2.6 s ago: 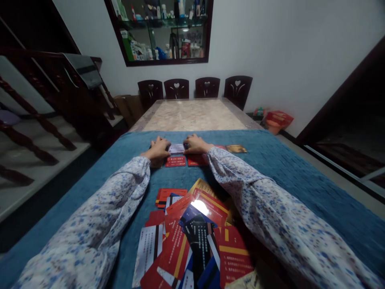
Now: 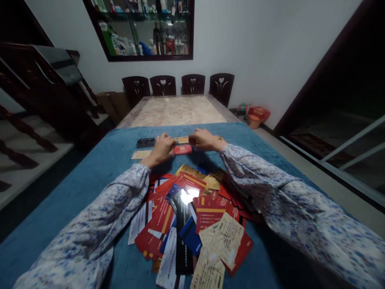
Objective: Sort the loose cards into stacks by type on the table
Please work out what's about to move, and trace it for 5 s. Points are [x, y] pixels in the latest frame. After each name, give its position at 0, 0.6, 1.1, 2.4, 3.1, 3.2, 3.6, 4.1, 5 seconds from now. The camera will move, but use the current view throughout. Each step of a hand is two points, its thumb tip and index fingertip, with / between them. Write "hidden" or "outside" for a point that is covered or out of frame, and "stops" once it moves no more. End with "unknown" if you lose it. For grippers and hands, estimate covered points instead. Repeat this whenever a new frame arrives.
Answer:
white card with black stripe: hidden [246, 178] [246, 178] [253, 179] [251, 178] [250, 177] [247, 174] [244, 167] [243, 162]
left hand: [174, 146]/[175, 148] [198, 161]/[202, 163] [218, 172]/[219, 174] [243, 184]/[236, 184] [240, 181]/[237, 180] [239, 180]/[236, 179] [233, 173]/[232, 175] [230, 167]/[232, 170] [226, 166]/[229, 169]
right hand: [194, 143]/[190, 145] [220, 156]/[217, 159] [239, 168]/[237, 171] [257, 183]/[245, 175] [252, 181]/[242, 173] [251, 179]/[242, 174] [249, 173]/[242, 173] [247, 169]/[241, 168] [247, 158]/[244, 158]

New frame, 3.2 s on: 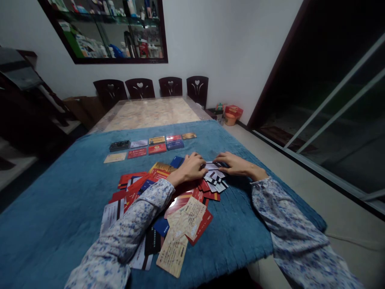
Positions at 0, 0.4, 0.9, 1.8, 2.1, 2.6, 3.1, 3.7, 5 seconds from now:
white card with black stripe: [212, 166] [210, 164] [209, 158] [207, 154] [205, 152] [203, 154] [203, 156] [205, 156] [201, 154]
left hand: [207, 171]/[206, 170] [203, 166]/[203, 168] [200, 161]/[203, 163] [198, 160]/[201, 162] [197, 159]/[201, 158] [199, 157]/[202, 156] [195, 158]/[199, 158] [192, 158]/[198, 154] [190, 155]/[194, 150]
right hand: [218, 169]/[211, 165] [215, 163]/[211, 165] [216, 161]/[211, 160] [213, 151]/[211, 151] [210, 149]/[207, 149] [204, 154]/[201, 154] [207, 154]/[204, 155] [213, 155]/[209, 151] [208, 160]/[203, 149]

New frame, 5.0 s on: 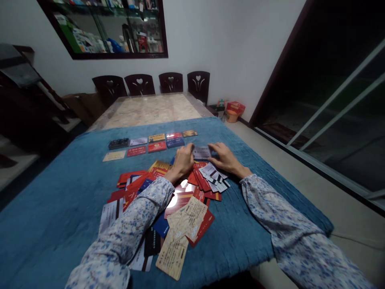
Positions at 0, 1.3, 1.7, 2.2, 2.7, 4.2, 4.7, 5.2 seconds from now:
white card with black stripe: [202, 153] [200, 154] [199, 155] [190, 155] [173, 154] [139, 143] stops
left hand: [190, 153]/[194, 148] [193, 160]/[195, 154] [192, 161]/[193, 156] [183, 162]/[184, 156] [166, 162]/[168, 155] [134, 151]/[136, 146] stops
right hand: [209, 158]/[204, 146] [208, 160]/[203, 150] [207, 160]/[204, 153] [199, 161]/[195, 153] [183, 160]/[180, 152] [150, 148]/[149, 143] stops

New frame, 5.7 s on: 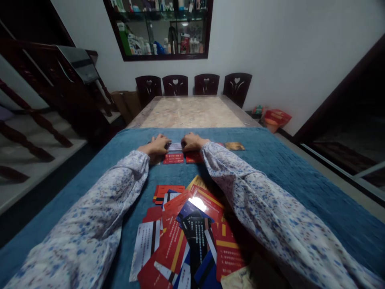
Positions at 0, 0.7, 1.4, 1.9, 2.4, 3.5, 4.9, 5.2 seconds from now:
white card with black stripe: [270, 203] [270, 203] [270, 203] [270, 203] [270, 203] [270, 203] [280, 201] [280, 200]
left hand: [167, 151]/[171, 146] [166, 151]/[172, 147] [166, 150]/[173, 147] [173, 151]/[178, 147] [187, 157]/[190, 158] [249, 189]/[246, 192] [264, 197]/[271, 196] [267, 197]/[269, 196]
right hand: [184, 151]/[183, 148] [185, 151]/[183, 148] [184, 149]/[184, 143] [191, 147]/[189, 146] [213, 154]/[207, 154] [273, 185]/[268, 185] [283, 216]/[277, 197] [284, 214]/[275, 198]

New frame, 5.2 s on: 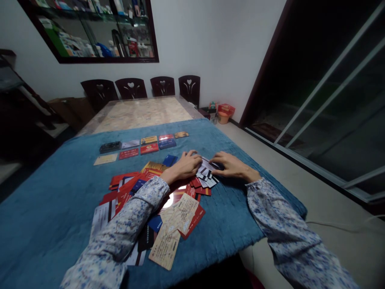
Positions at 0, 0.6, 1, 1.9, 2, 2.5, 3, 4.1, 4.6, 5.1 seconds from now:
white card with black stripe: [206, 165] [205, 163] [203, 162] [203, 155] [203, 154] [203, 151] [197, 146] [192, 152] stops
left hand: [200, 165]/[203, 165] [197, 166]/[200, 165] [196, 162]/[200, 162] [192, 156]/[196, 157] [192, 156]/[196, 157] [192, 156]/[196, 154] [187, 151]/[191, 145] [182, 152]/[186, 149] [179, 153]/[185, 149] [181, 156]/[186, 149]
right hand: [210, 173]/[207, 166] [210, 168]/[204, 165] [208, 163]/[203, 163] [209, 157]/[207, 160] [209, 155]/[208, 158] [208, 149]/[205, 148] [201, 145]/[198, 145] [201, 151]/[195, 148] stops

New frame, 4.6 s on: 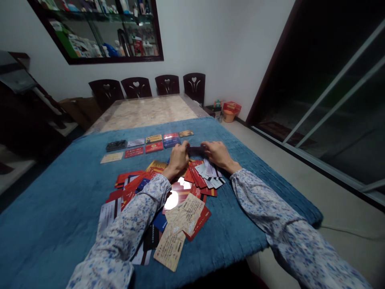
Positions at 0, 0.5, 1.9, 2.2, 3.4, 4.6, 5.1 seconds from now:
white card with black stripe: [196, 151] [195, 150] [192, 149] [190, 151] [167, 152] [140, 146] [136, 144]
left hand: [184, 152]/[189, 148] [185, 154]/[190, 147] [184, 156]/[185, 147] [181, 158]/[183, 149] [158, 159]/[161, 152] [132, 154]/[135, 148] [129, 150]/[132, 146]
right hand: [206, 152]/[200, 146] [206, 153]/[199, 144] [201, 154]/[196, 144] [199, 156]/[193, 146] [177, 156]/[172, 149] [149, 151]/[147, 147] [145, 147]/[143, 143]

